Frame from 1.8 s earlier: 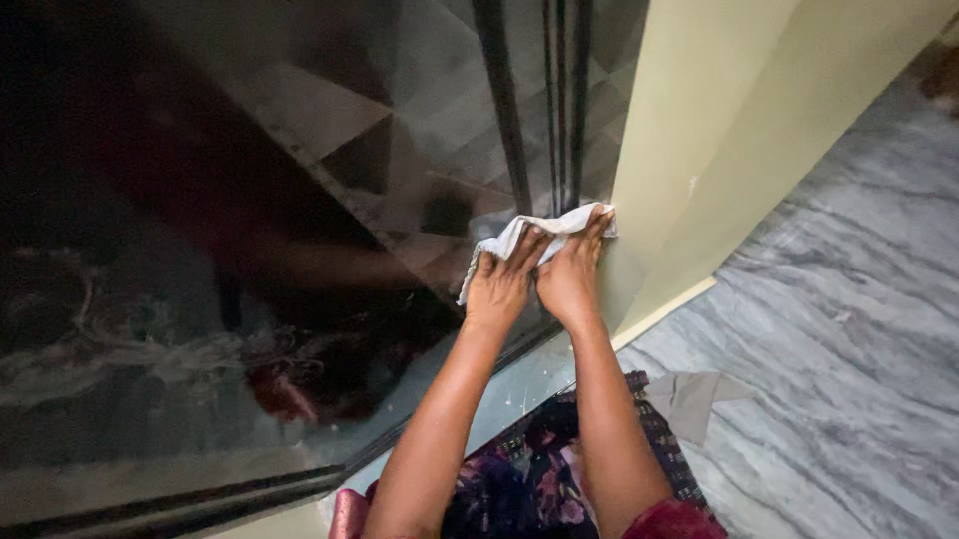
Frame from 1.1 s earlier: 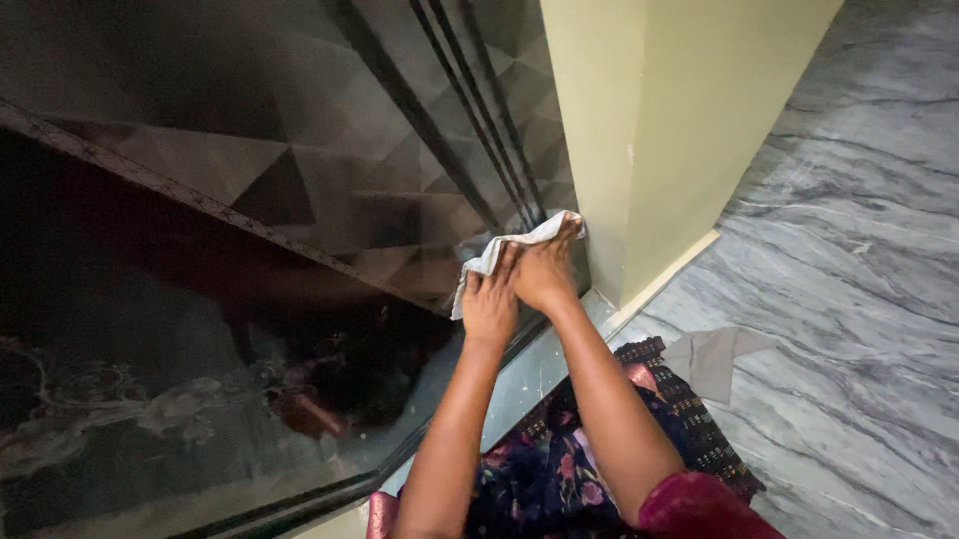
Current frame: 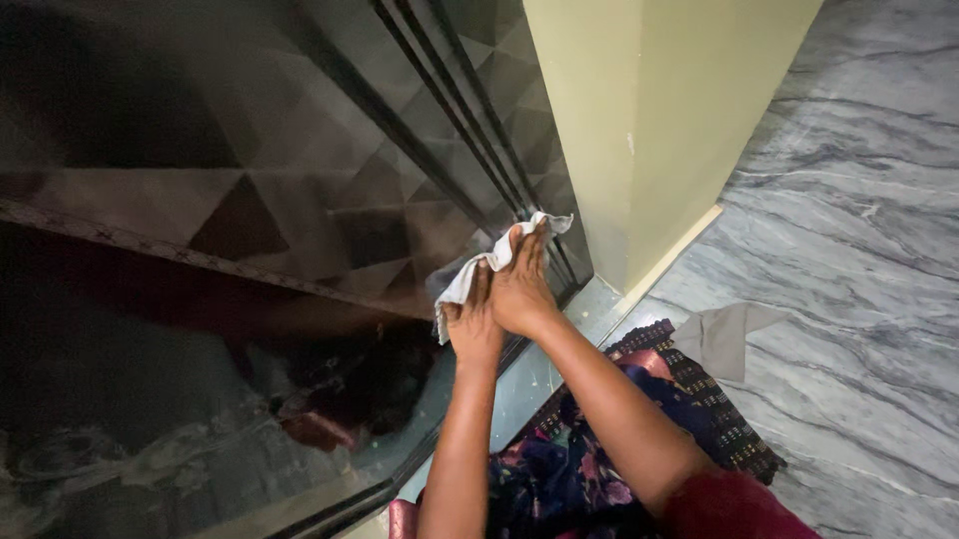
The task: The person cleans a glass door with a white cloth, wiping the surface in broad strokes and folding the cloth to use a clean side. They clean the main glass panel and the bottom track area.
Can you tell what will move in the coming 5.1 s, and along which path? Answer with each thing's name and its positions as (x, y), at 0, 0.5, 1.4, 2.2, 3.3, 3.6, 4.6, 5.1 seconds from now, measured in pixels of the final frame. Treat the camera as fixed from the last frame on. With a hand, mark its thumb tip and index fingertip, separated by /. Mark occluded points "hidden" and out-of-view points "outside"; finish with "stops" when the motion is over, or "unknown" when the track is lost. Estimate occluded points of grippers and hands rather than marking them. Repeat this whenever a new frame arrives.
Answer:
white cloth: (499, 256) (504, 265) (512, 248) (537, 271) (489, 288) (497, 292) (499, 300) (478, 306)
left hand: (497, 303)/(491, 267) (504, 307)/(502, 274) (541, 303)/(512, 265) (540, 322)/(528, 285) (514, 318)/(494, 294) (524, 324)/(507, 294) (514, 334)/(505, 317) (503, 340)/(489, 308)
right hand: (485, 268)/(522, 226) (494, 275)/(524, 240) (486, 260)/(536, 213) (563, 249)/(579, 222) (517, 268)/(539, 253) (539, 264)/(548, 259) (533, 264)/(508, 273) (517, 269)/(495, 283)

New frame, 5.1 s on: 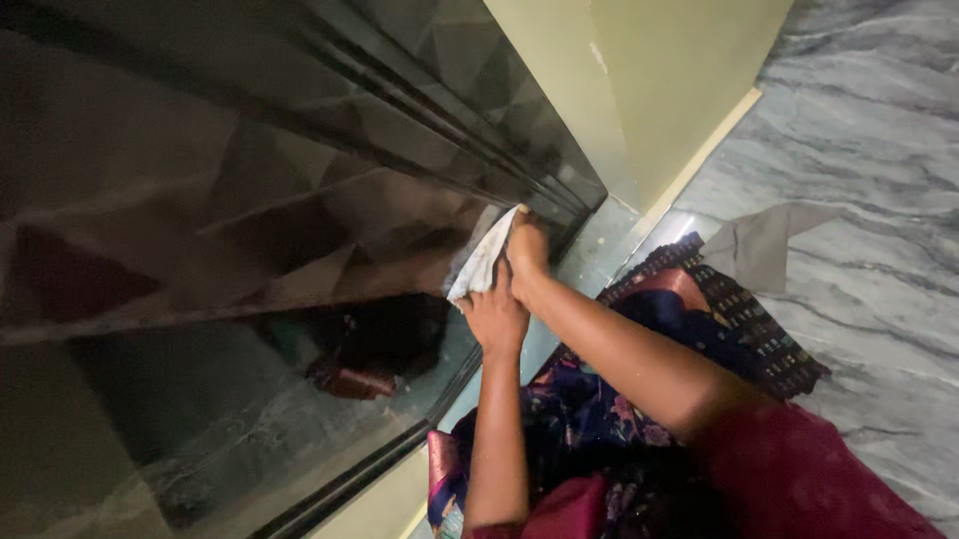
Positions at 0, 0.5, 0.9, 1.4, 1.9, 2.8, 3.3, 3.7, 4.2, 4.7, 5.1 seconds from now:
white cloth: (484, 256) (500, 261) (501, 249) (495, 254) (483, 287) (540, 288) (503, 279) (492, 233) (438, 168) (480, 205) (479, 206)
left hand: (516, 289)/(497, 256) (529, 290)/(514, 261) (527, 288)/(500, 257) (490, 294)/(478, 275) (482, 288)/(451, 267) (482, 300)/(469, 275) (466, 311)/(463, 294) (469, 289)/(454, 267) (425, 202)/(402, 196) (462, 254)/(458, 247) (466, 249)/(459, 247)
right hand: (523, 209)/(500, 228) (523, 210)/(508, 221) (520, 208)/(526, 212) (520, 220)/(518, 191) (529, 280)/(486, 243) (507, 281)/(497, 266) (521, 213)/(508, 207) (528, 187)/(516, 168) (455, 190)/(465, 97) (505, 204)/(497, 139) (500, 203)/(499, 152)

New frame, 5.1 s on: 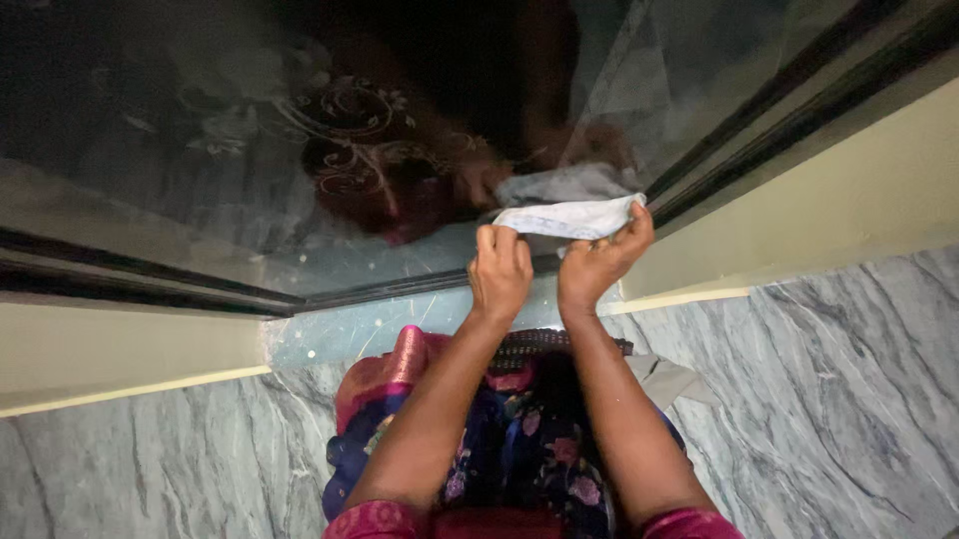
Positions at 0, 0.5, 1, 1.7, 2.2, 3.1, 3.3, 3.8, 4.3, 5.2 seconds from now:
white cloth: (569, 220) (560, 215) (546, 235) (565, 220) (555, 240) (585, 220) (582, 227) (576, 238) (603, 225) (583, 241)
left hand: (516, 239)/(514, 232) (528, 238)/(527, 219) (540, 250)/(531, 242) (552, 235)/(543, 219) (549, 255)/(540, 244) (565, 241)/(556, 237) (565, 244)/(560, 233) (559, 254)/(556, 251) (576, 243)/(578, 245) (551, 262)/(556, 253)
right hand: (586, 235)/(638, 201) (599, 212)/(604, 200) (584, 239)/(586, 229) (588, 222)/(594, 211) (576, 243)/(575, 234) (615, 213)/(632, 222) (610, 222)/(618, 215) (594, 241)/(615, 237) (642, 233)/(649, 223) (614, 240)/(626, 243)

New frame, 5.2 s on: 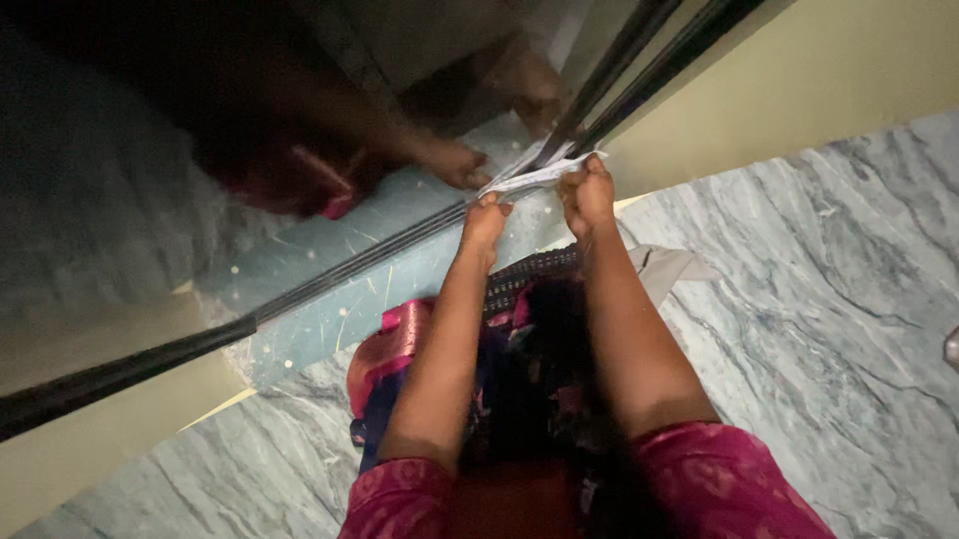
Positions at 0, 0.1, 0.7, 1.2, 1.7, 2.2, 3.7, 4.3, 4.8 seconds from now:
white cloth: (539, 178) (535, 181) (531, 171) (529, 181) (509, 196) (501, 197) (478, 211) (520, 184) (481, 166)
left hand: (511, 208)/(514, 198) (510, 208)/(513, 201) (500, 196)/(493, 192) (496, 199)/(492, 197) (476, 200)/(474, 199) (469, 203)/(467, 203) (435, 221)/(441, 219) (495, 193)/(499, 188) (455, 190)/(426, 194)
right hand: (571, 170)/(584, 170) (569, 169)/(577, 170) (567, 164)/(580, 151) (553, 189)/(560, 152) (527, 190)/(531, 192) (532, 180)/(533, 185) (506, 190)/(511, 190) (564, 153)/(566, 150) (532, 146)/(539, 132)

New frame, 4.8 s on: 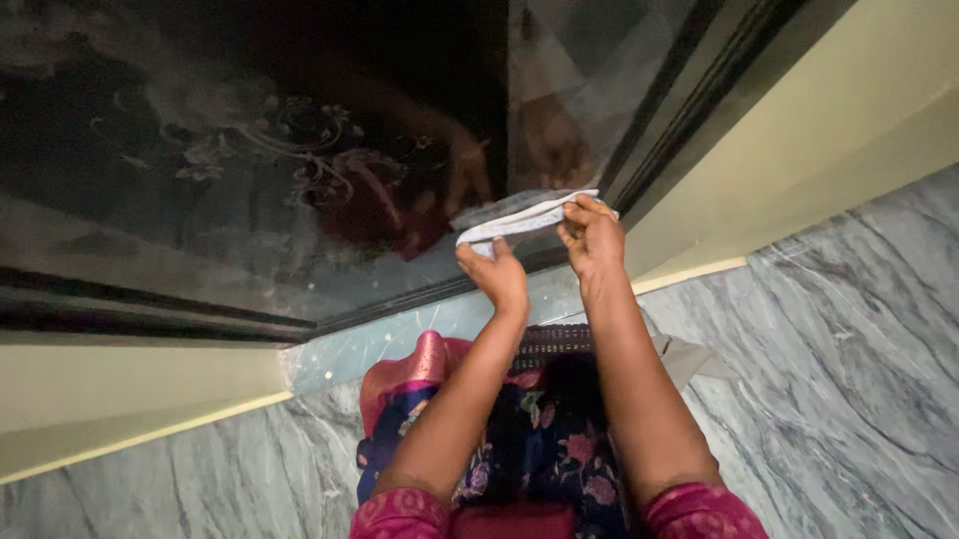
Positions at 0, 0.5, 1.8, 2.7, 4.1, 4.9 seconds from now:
white cloth: (524, 222) (499, 252) (451, 266) (401, 245) (376, 233) (402, 282)
left hand: (498, 239)/(472, 239) (459, 258)/(447, 260) (389, 265)/(388, 261) (335, 253)/(328, 255) (318, 243)/(308, 238) (338, 282)/(335, 282)
right hand: (572, 211)/(580, 199) (535, 233)/(538, 225) (487, 247)/(482, 244) (460, 225)/(452, 220) (427, 218)/(419, 208) (440, 272)/(434, 265)

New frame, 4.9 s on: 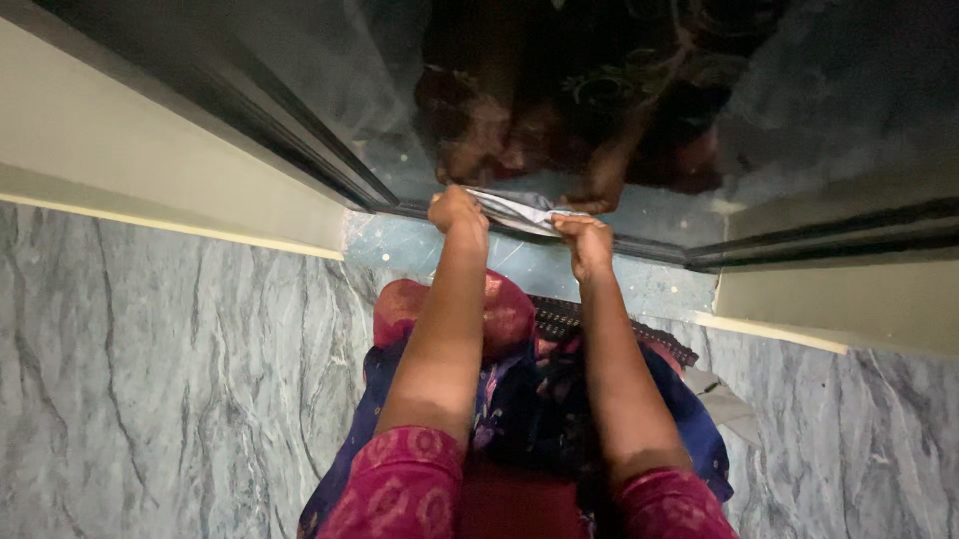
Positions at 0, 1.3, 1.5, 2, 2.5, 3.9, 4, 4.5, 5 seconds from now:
white cloth: (517, 213) (529, 216) (529, 221) (584, 223) (571, 234) (563, 229) (577, 227) (584, 231) (544, 230)
left hand: (454, 183)/(451, 181) (477, 199)/(489, 190) (470, 203)/(482, 192) (523, 216)/(536, 208) (516, 217)/(530, 206) (482, 209)/(506, 194) (499, 212)/(518, 204) (487, 218)/(526, 210) (439, 206)/(480, 194)
right hand: (562, 221)/(559, 211) (577, 222)/(573, 217) (574, 224)/(572, 220) (643, 232)/(647, 224) (633, 236)/(609, 237) (598, 235)/(616, 229) (617, 234)/(635, 226) (617, 235)/(641, 229) (591, 229)/(600, 221)

